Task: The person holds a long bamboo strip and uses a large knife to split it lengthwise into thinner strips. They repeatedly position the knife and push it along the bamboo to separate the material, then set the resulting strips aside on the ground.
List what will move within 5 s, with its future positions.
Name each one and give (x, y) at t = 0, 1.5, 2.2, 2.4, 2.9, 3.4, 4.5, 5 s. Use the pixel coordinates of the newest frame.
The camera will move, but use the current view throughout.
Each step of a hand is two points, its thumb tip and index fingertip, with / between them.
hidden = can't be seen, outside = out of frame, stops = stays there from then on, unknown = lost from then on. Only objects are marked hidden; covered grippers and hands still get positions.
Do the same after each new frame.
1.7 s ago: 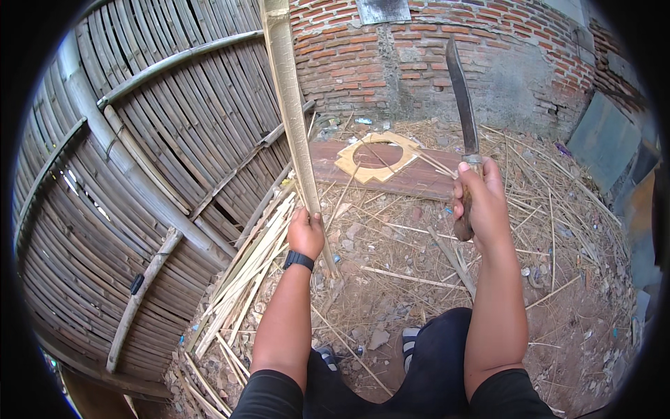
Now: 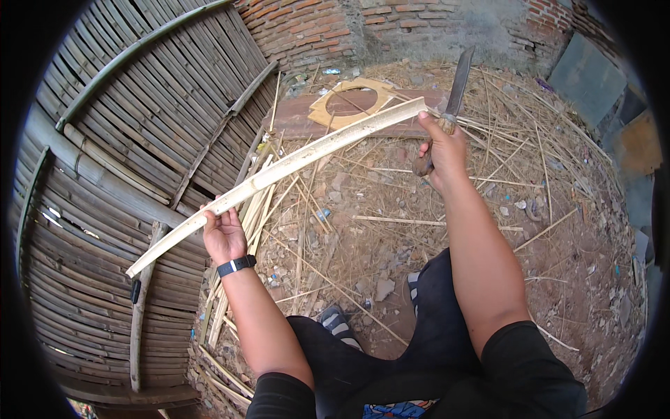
large knife with wooden handle: (450, 113) outside outside (320, 3) (313, 8) (305, 14) (192, 77) (154, 104)
long wide bamboo strip: (274, 173) (290, 100) (308, 109) (305, 111) (305, 115) (300, 115) (275, 135) (267, 121)
left hand: (203, 211)/(203, 203) (314, 130)/(305, 124) (324, 141)/(312, 136) (322, 142)/(310, 138) (321, 142)/(308, 139) (301, 143)/(279, 138) (222, 156)/(175, 126) (163, 182)/(152, 155)
right hand: (422, 114)/(433, 121) outside (309, 12)/(344, 45) (305, 26)/(340, 56) (298, 32)/(335, 60) (311, 25)/(328, 24) (305, 97)/(345, 47) (264, 121)/(278, 106)

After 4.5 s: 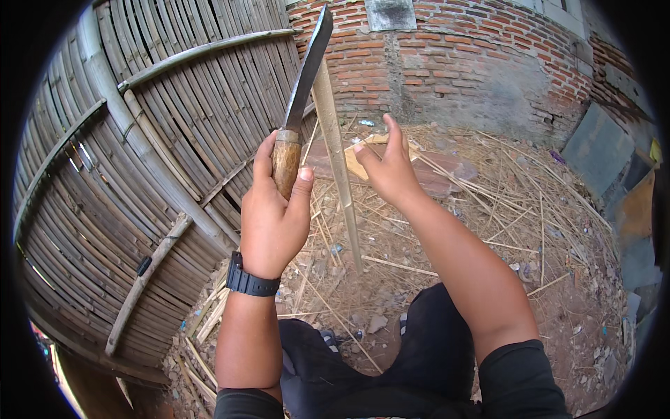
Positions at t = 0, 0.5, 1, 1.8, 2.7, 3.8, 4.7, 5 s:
large knife with wooden handle: (295, 113) (269, 121) (257, 132) (195, 123) (186, 115) (241, 103) (246, 97) (247, 96)
long wide bamboo strip: (339, 168) (328, 157) (326, 160) (321, 186) (298, 188) (321, 174) (324, 176) (326, 175)
sturdy bamboo stick with a node: hidden hidden hidden (469, 291) (470, 328) (619, 133) (601, 121) (548, 122)
left hand: (304, 170)/(271, 140) (269, 171)/(250, 152) (250, 176)/(238, 157) (180, 179)/(173, 172) (173, 155)/(173, 168) (234, 132)/(222, 125) (237, 123)/(226, 120) (235, 121)/(228, 120)
right hand: (355, 147)/(388, 116) (320, 156)/(331, 148) (319, 159)/(330, 152) (463, 296)/(471, 292) (482, 336)/(485, 331) (616, 169)/(600, 158) (596, 144)/(585, 147) (573, 166)/(573, 173)

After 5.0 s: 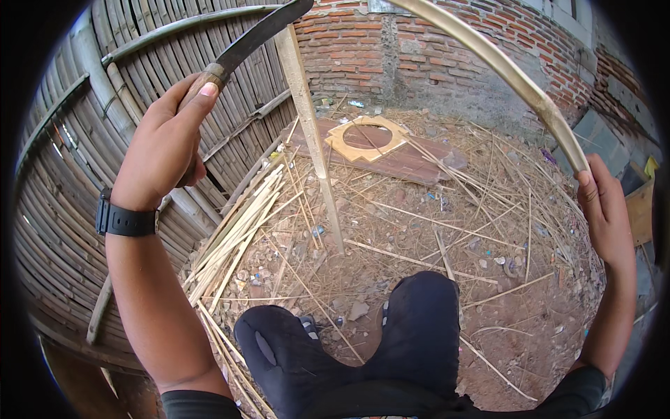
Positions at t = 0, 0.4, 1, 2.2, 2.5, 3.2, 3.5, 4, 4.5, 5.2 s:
large knife with wooden handle: (232, 57) (237, 56) (230, 64) (245, 61) (251, 70) (257, 75) (257, 76) (251, 82) (278, 72) (285, 99)
long wide bamboo strip: (316, 150) (320, 148) (317, 151) (321, 150) (320, 151) (322, 152) (324, 152) (317, 153) (342, 147) (335, 149)
sturdy bamboo stick with a node: (555, 120) (547, 119) (625, 130) (637, 131) (526, 132) (529, 136) (625, 125) (544, 123) (612, 85) (561, 89)
left hand: (215, 83)/(209, 85) (221, 77)/(216, 85) (217, 83)/(212, 91) (232, 89)/(223, 90) (237, 96)/(229, 97) (244, 102)/(233, 101) (246, 103)/(236, 102) (242, 111)/(229, 109) (269, 101)/(253, 97) (275, 127)/(258, 115)
right hand: (584, 168)/(581, 176) (583, 165)/(580, 167) (613, 151)/(601, 144) (626, 143)/(612, 135) (554, 183)/(559, 188) (561, 188)/(560, 193) (619, 150)/(607, 144) (570, 177)/(561, 182) unknown

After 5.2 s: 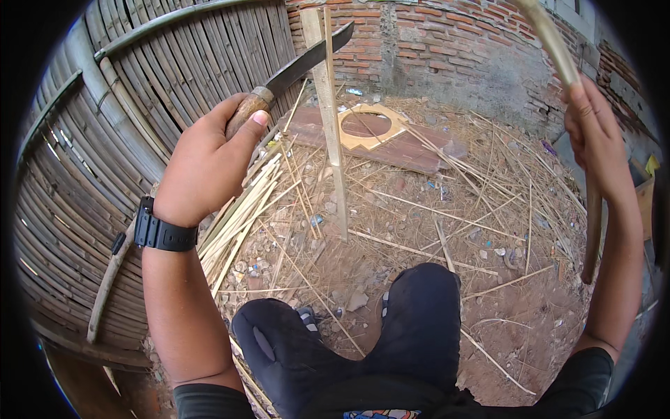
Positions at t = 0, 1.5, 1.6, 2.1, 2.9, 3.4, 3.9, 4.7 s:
large knife with wooden handle: (277, 84) (300, 112) (300, 113) (303, 113) (303, 136) (314, 153) (312, 149) (309, 155)
sturdy bamboo stick with a node: (571, 79) (431, 136) (431, 135) (547, 59) (561, 63) (419, 162) (514, 110) (531, 99)
thin narrow bamboo sliver: (333, 100) (335, 104) (335, 104) (339, 109) (332, 106) (338, 109) (337, 117) (329, 120)
left hand: (267, 113)/(249, 102) (288, 134)/(275, 125) (289, 138)/(277, 131) (294, 140)/(278, 132) (296, 162)/(280, 152) (309, 180)/(291, 166) (308, 174)/(293, 163) (305, 180)/(291, 168)
right hand: (569, 86)/(559, 100) (456, 175)/(466, 181) (452, 177)/(460, 184) (530, 61)/(516, 66) (553, 63)/(532, 64) (448, 193)/(455, 199) (497, 123)/(490, 134) (504, 112)/(492, 119)

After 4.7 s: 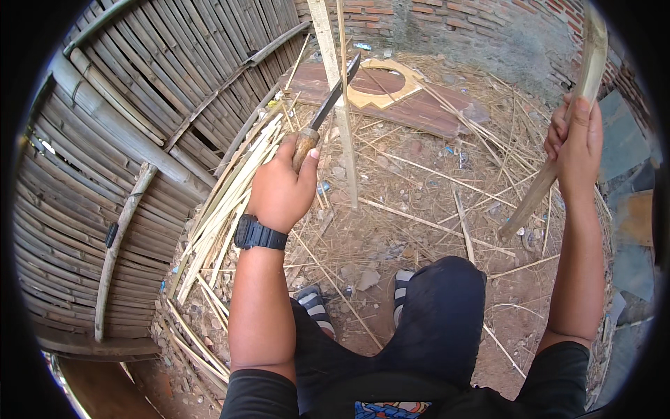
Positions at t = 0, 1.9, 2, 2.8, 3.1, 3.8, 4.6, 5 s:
large knife with wooden handle: (318, 119) (332, 178) (331, 179) (338, 180) (351, 186) (353, 206) (350, 211) (344, 218)
long wide bamboo strip: (339, 101) (310, 102) (306, 102) (293, 100) (294, 76) (269, 128) (237, 149) (236, 151)
sturdy bamboo stick with a node: (588, 84) (418, 195) (416, 195) (492, 186) (497, 207) stops
thin narrow bamboo sliver: (344, 73) (321, 94) (315, 94) (301, 84) (318, 67) (289, 99) (282, 121) (253, 128)
left hand: (312, 152)/(295, 136) (327, 190)/(315, 179) (326, 194)/(315, 185) (339, 200)/(342, 210) (357, 204)/(360, 211) (280, 154)/(264, 143) (258, 160)/(257, 163) (255, 160)/(253, 164)
right hand: (577, 97)/(558, 99) (445, 217)/(453, 219) (445, 219)/(452, 221) (450, 195)/(455, 190) (363, 194)/(366, 212) (359, 223)/(379, 227) (371, 235)/(372, 218) (366, 236)/(365, 220)

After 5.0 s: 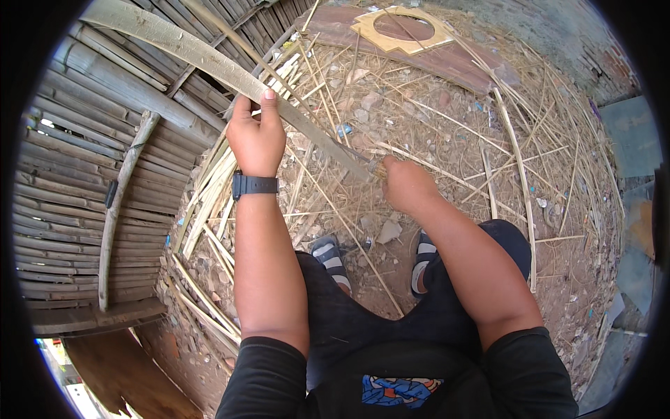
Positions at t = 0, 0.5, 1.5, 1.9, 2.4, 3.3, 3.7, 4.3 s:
large knife with wooden handle: (368, 163) (360, 166) (362, 175) (369, 175) (377, 177) (374, 184) (396, 123) (443, 46)
long wide bamboo strip: (246, 84) (225, 94) (220, 107) (223, 101) (229, 108) (218, 130) (218, 119) (322, 71)
thin narrow bamboo sliver: (264, 65) (260, 68) (244, 80) hidden hidden (399, 110) (399, 110) hidden
left hand: (269, 92)/(266, 99) (248, 99)/(250, 108) (237, 103)/(240, 112) (242, 100)/(241, 107) (235, 102)/(234, 111) (214, 118)/(214, 123) (183, 112)/(186, 111) (189, 108)/(198, 102)
right hand: (394, 185)/(391, 167) (384, 189)/(381, 175) (385, 197)/(385, 189) (388, 196)/(388, 192) (389, 200)/(390, 201) (389, 202)/(392, 200) (390, 145)/(397, 146) (421, 78)/(421, 78)

